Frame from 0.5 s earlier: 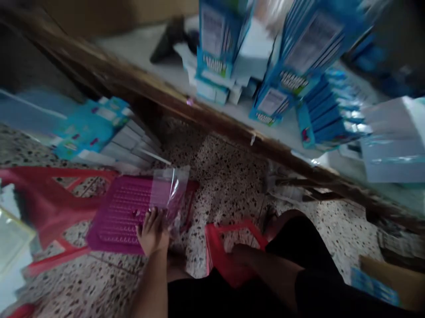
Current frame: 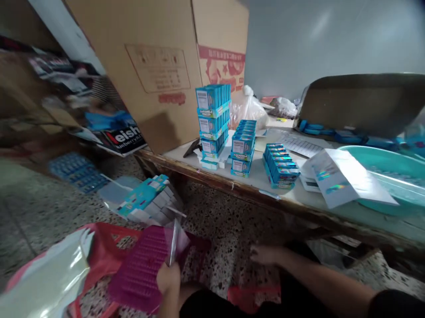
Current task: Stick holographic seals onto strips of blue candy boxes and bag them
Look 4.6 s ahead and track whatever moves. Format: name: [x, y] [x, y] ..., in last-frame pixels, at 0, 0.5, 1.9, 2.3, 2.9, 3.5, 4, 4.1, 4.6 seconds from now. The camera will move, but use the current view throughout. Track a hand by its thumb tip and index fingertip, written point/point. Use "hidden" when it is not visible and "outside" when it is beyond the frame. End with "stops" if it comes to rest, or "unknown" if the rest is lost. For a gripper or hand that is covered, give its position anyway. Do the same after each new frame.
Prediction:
clear plastic bag: [175, 238] [257, 253] [255, 259] [259, 253] [259, 259] [263, 262] [263, 262] [264, 261] [265, 268]
left hand: [176, 258]/[178, 256] [270, 293]/[258, 286] [239, 262]/[234, 268] unknown
right hand: [248, 251]/[248, 250] [282, 250]/[261, 254] [292, 237]/[299, 254] [287, 259]/[292, 257] [263, 265]/[263, 263] [266, 261]/[266, 257] [271, 245]/[274, 245] [272, 247]/[276, 246] [269, 268]/[266, 269]

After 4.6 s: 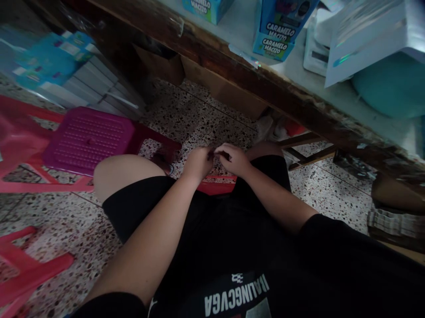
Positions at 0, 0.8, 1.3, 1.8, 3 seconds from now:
clear plastic bag: [214, 157] [217, 161] [218, 158] [216, 154] [237, 147]
left hand: [212, 156]/[216, 156] [214, 158]/[218, 156] [222, 158]/[226, 157] [230, 164]/[234, 162] [229, 175]/[229, 176]
right hand: [217, 156]/[213, 156] [223, 146]/[225, 151] [220, 149]/[215, 148] unknown

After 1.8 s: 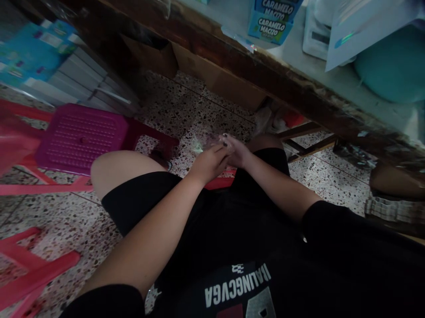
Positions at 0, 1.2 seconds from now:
clear plastic bag: [214, 148] [235, 140]
left hand: [228, 158]/[233, 156] [227, 169]/[228, 169]

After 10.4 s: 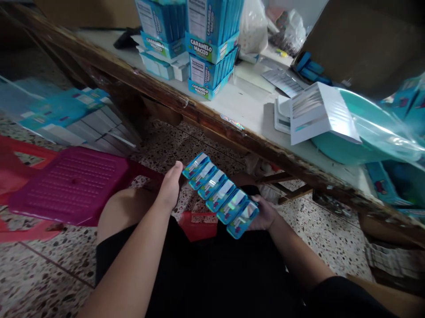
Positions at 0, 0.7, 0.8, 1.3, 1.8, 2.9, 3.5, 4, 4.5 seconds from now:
clear plastic bag: [218, 193] [211, 191] [211, 191] [208, 191] [204, 186] [208, 180] [209, 183] [213, 184] [215, 185]
left hand: [184, 161]/[188, 173] [184, 161]/[185, 162] [182, 161]/[184, 163] [174, 162]/[174, 158] [183, 165]/[180, 162] [182, 170]/[185, 157] [185, 164]/[184, 163] [183, 172]/[187, 155] [191, 168]/[192, 159]
right hand: [251, 197]/[231, 205] [243, 196]/[228, 196] [244, 196]/[228, 196] [243, 195]/[228, 196] [242, 197]/[226, 196] [250, 193]/[232, 192] stops

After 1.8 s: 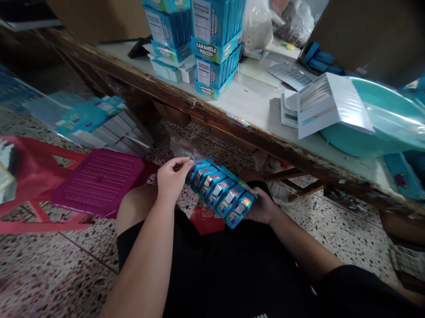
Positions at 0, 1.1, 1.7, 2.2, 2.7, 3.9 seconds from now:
clear plastic bag: [212, 181] [217, 175] [217, 178] [221, 180] stops
strip of blue candy boxes: [222, 193] [227, 184] [229, 187] stops
left hand: [193, 161]/[190, 160] [192, 167]/[194, 154] [194, 161]/[194, 160] [193, 169]/[196, 152] [200, 164]/[201, 156] [200, 161]/[200, 157]
right hand: [250, 191]/[234, 191] [257, 188]/[240, 188] stops

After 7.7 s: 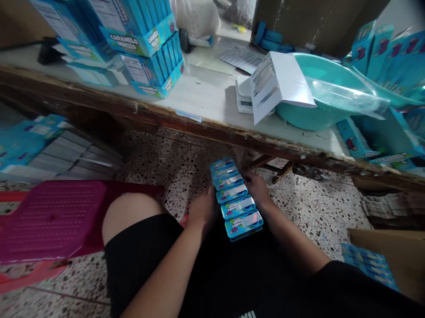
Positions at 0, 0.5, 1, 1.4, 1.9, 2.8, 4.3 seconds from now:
clear plastic bag: [234, 197] [234, 200] [234, 214] [232, 208] [235, 195] [236, 201] [230, 181]
strip of blue candy boxes: [235, 199] [235, 202] [235, 218] [231, 209] [235, 196] [236, 201] [229, 180]
left hand: [221, 198]/[219, 189] [215, 209]/[217, 205] [219, 235]/[213, 238] [224, 225]/[223, 209] [219, 207]/[224, 202] [237, 243]/[224, 199] [230, 213]/[218, 211]
right hand: [240, 177]/[234, 178] [247, 192]/[239, 195] [252, 207]/[255, 218] [249, 201]/[246, 208] [248, 194]/[239, 193] [254, 204]/[247, 205] [254, 203]/[247, 203]

